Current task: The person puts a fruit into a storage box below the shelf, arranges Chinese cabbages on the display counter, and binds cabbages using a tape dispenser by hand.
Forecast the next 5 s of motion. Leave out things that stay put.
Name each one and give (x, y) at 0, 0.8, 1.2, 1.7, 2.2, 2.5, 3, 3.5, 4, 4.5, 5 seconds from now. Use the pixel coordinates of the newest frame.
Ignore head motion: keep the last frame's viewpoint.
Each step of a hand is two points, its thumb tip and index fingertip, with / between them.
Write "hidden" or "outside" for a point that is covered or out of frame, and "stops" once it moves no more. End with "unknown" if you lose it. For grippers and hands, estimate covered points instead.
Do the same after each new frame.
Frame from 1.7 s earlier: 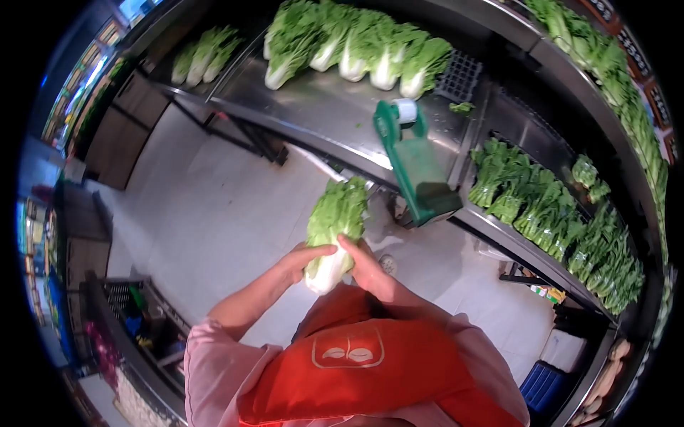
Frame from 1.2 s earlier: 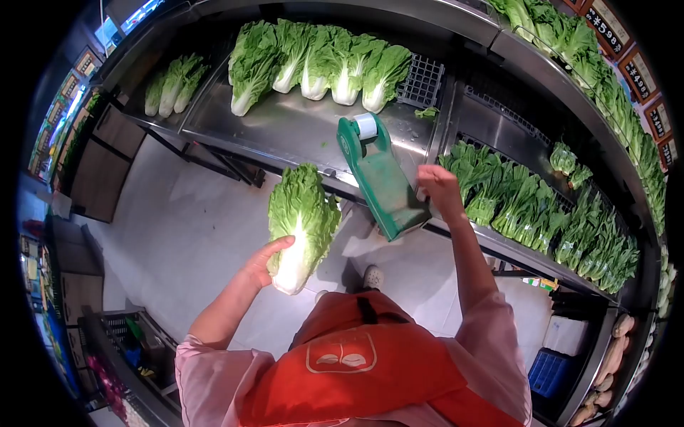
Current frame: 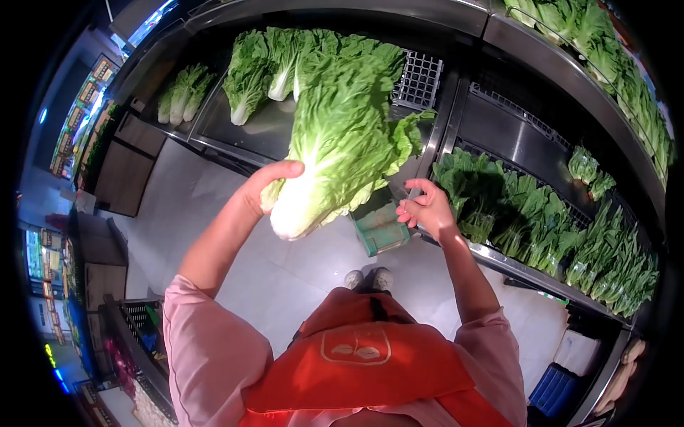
Chinese cabbage: (333, 144) (392, 223) (404, 247) (403, 254) (406, 266) (407, 269) (424, 314) (424, 344) (408, 344) (382, 338) (364, 342)
left hand: (296, 167)/(327, 166) (364, 235)/(385, 220) (391, 258)/(402, 245) (400, 266)/(408, 237) (405, 290)/(421, 248) (416, 297)/(421, 265) (417, 335)/(426, 296) (408, 369)/(416, 332) (390, 366)/(400, 331) (375, 360)/(369, 323) (363, 358)/(372, 333)
right hand: (404, 202)/(403, 191) (403, 310)/(401, 298) (424, 286)/(427, 285) (420, 272)/(424, 265) (420, 277)/(423, 271) (421, 286)/(426, 281) (437, 314)/(440, 302) (395, 252)/(392, 254) (391, 249)/(390, 246) (362, 277)/(365, 280) (355, 323)/(354, 320)

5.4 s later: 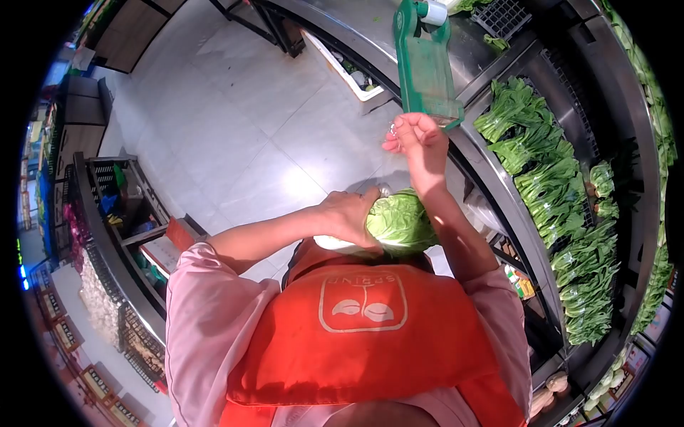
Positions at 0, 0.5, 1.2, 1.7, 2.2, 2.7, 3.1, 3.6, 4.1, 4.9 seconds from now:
Chinese cabbage: (393, 222) (396, 228) (382, 221) (388, 207) (384, 193) (372, 118) (346, 103) (381, 115) (538, 61) (509, 16)
left hand: (377, 253)/(371, 203) (381, 254)/(373, 209) (384, 204)/(376, 200) (382, 186)/(386, 196) (376, 179)/(385, 192) (344, 122)/(370, 122) (324, 138)/(318, 106) (268, 157)/(275, 144) (351, 65)/(355, 63) (392, 12)/(395, 14)
right hand: (399, 120)/(397, 124) (427, 160)/(423, 156) (400, 235)/(397, 232) (404, 248)/(397, 239) (403, 226)/(392, 211) (425, 177)/(429, 145) (356, 160)/(371, 117) (432, 138)/(380, 117) (533, 68)/(526, 57) (494, 15)/(513, 30)

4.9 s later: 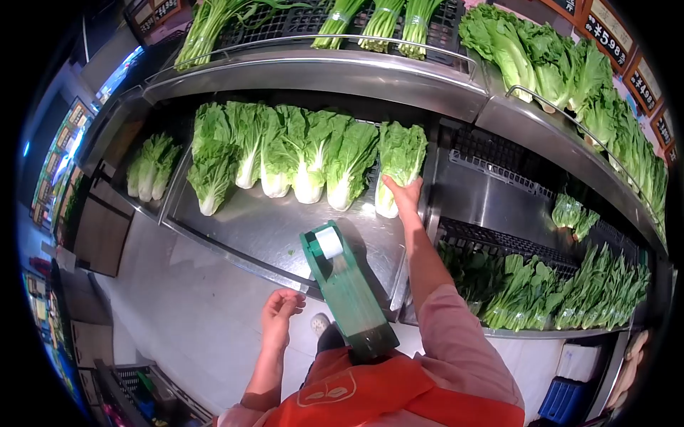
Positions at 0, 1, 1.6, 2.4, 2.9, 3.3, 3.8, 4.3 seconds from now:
Chinese cabbage: (351, 165) (351, 165) (348, 166) (353, 160) (340, 160) (249, 191) (175, 308) (182, 357)
small green leaf scrap: hidden hidden hidden hidden (416, 198) (418, 196) (339, 267) (288, 299)
left hand: (293, 298)/(296, 295) (286, 236)/(289, 233) (337, 196)/(317, 178) (355, 192)/(324, 161) (328, 170)/(331, 172) (211, 215)/(246, 207) (172, 328)/(188, 311) (184, 369)/(195, 364)
right hand: (385, 178)/(411, 173) (413, 207)/(412, 198) (405, 206)/(409, 203) (401, 200)/(402, 204) (413, 202)/(411, 196) (412, 203)/(411, 202) (341, 275)/(339, 261) (292, 309)/(292, 312)

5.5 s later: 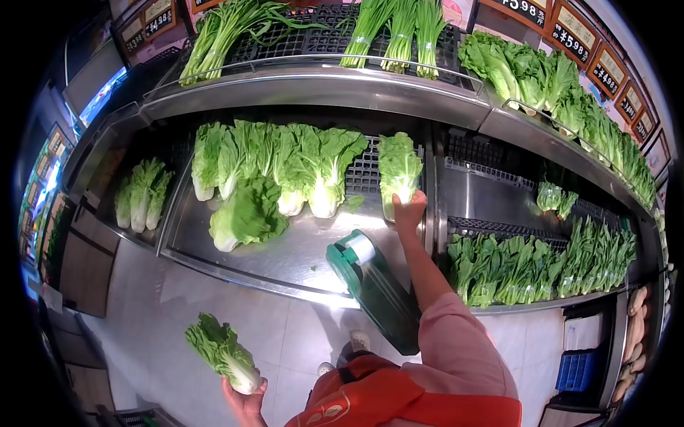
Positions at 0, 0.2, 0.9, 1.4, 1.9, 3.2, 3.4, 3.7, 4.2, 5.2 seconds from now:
Chinese cabbage: (224, 353) (225, 347) (220, 343) (221, 317) (252, 341) (348, 356) (375, 350) (379, 345) (371, 300) (476, 347)
left hand: (222, 376)/(234, 362) (222, 370)/(235, 358) (220, 366)/(232, 353) (227, 353)/(234, 336) (262, 381)/(262, 350) (312, 378)/(352, 353) (338, 370)/(383, 350) (343, 354)/(393, 353) (339, 306)/(375, 305) (475, 367)/(453, 334)
right hand: (391, 196)/(414, 189) (387, 194)/(423, 185) (384, 187)/(408, 177) (381, 195)/(409, 176) (262, 357)/(262, 327) (417, 329)/(422, 313) (417, 364)/(407, 345) (419, 339)/(414, 333) (416, 329)/(422, 327) (497, 399)/(490, 386)

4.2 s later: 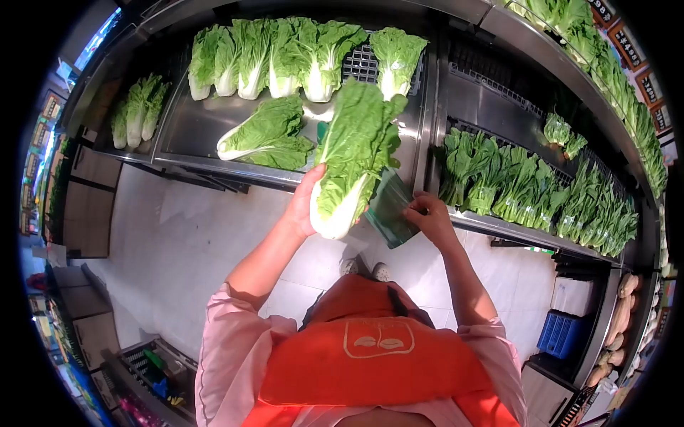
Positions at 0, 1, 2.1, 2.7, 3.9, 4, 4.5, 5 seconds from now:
Chinese cabbage: (354, 160) (471, 236) (468, 284) (458, 289) (469, 302) (468, 303) (462, 303) (450, 303)
left hand: (317, 162)/(358, 169) (470, 257)/(446, 218) (460, 300)/(442, 268) (457, 312)/(441, 278) (460, 310)/(449, 295) (459, 310)/(448, 296) (452, 313)/(440, 296) (445, 309)/(418, 284)
right hand: (405, 212)/(412, 213) (492, 312)/(485, 290) (471, 271)/(470, 260) (471, 302)/(465, 299) (413, 241)/(409, 242) (410, 242)/(409, 242) (414, 233)/(412, 231) (428, 265)/(425, 264)

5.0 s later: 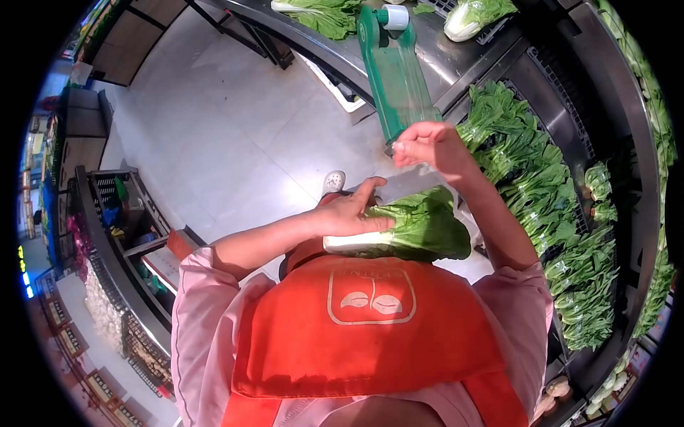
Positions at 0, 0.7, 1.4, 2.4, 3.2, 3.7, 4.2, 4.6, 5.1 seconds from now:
Chinese cabbage: (401, 227) (391, 225) (418, 155) (416, 8) outside outside outside stops
left hand: (390, 225)/(380, 188) (382, 205)/(390, 211) (384, 146)/(413, 164) outside outside outside outside (298, 8)/outside (286, 12)/outside
right hand: (398, 149)/(396, 151) (395, 266)/(387, 258) (424, 220)/(419, 193) outside outside (458, 17)/(475, 22) (451, 25)/(462, 23) (441, 42)/(435, 54) (440, 49)/(432, 62)

